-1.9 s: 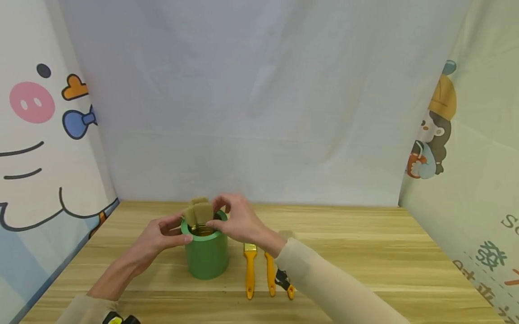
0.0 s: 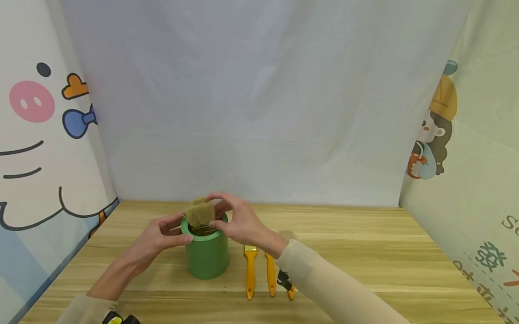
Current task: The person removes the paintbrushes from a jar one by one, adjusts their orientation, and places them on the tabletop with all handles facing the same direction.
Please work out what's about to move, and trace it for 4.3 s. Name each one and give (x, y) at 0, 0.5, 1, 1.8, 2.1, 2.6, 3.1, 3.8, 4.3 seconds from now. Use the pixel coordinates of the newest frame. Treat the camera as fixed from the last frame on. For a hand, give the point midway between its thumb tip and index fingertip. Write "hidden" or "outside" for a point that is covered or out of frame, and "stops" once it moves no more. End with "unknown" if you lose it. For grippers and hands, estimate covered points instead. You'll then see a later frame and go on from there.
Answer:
wide yellow-handled paintbrush: (204, 219) (203, 218) (208, 213) (220, 182) (233, 179) (263, 199) (288, 222) (310, 245) (310, 255)
right hand: (207, 209) (207, 209) (210, 197) (223, 161) (237, 157) (263, 177) (286, 198) (306, 217) (305, 226)

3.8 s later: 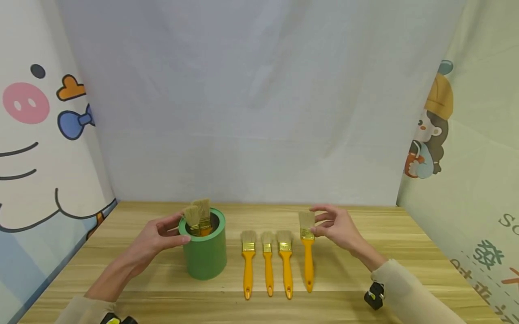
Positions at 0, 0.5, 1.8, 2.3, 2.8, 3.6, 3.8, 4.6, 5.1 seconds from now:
wide yellow-handled paintbrush: (307, 245) (307, 255) (308, 260) (307, 260) (308, 260) (305, 247) stops
right hand: (304, 217) (302, 226) (301, 234) (301, 233) (301, 233) (282, 222) (264, 224) (208, 217) (193, 216)

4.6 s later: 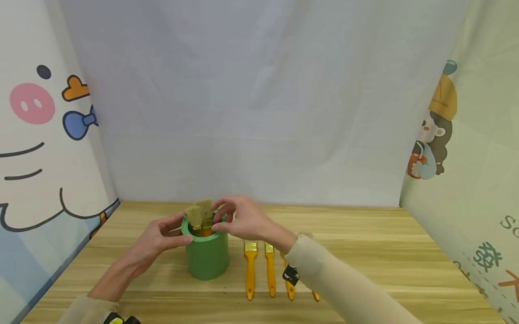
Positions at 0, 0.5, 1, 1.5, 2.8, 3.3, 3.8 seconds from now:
narrow yellow-handled paintbrush: (195, 221) (192, 220) (191, 222) (191, 221) (206, 208) (221, 189) (256, 202)
right hand: (212, 217) (197, 216) (191, 219) (193, 217) (204, 189) (221, 166) (253, 179)

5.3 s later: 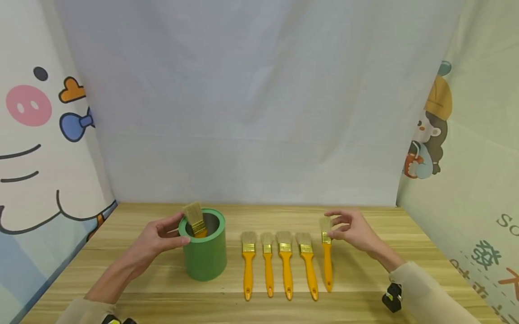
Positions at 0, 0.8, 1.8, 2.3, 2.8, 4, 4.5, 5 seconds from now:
right hand: (319, 220) (317, 233) (315, 235) (316, 234) (307, 220) (206, 208) (194, 210) (193, 214)

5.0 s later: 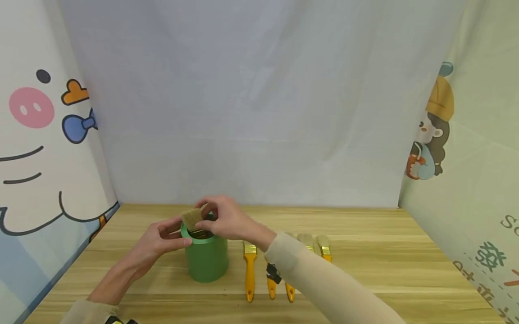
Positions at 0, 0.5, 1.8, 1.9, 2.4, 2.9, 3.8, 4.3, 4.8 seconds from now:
wide yellow-handled paintbrush: (195, 224) (201, 223) (206, 219) (206, 217) (209, 209) (213, 194) (261, 191) (292, 216) (320, 236)
right hand: (196, 215) (201, 210) (204, 203) (204, 202) (208, 188) (213, 169) (262, 168) (291, 191) (315, 207)

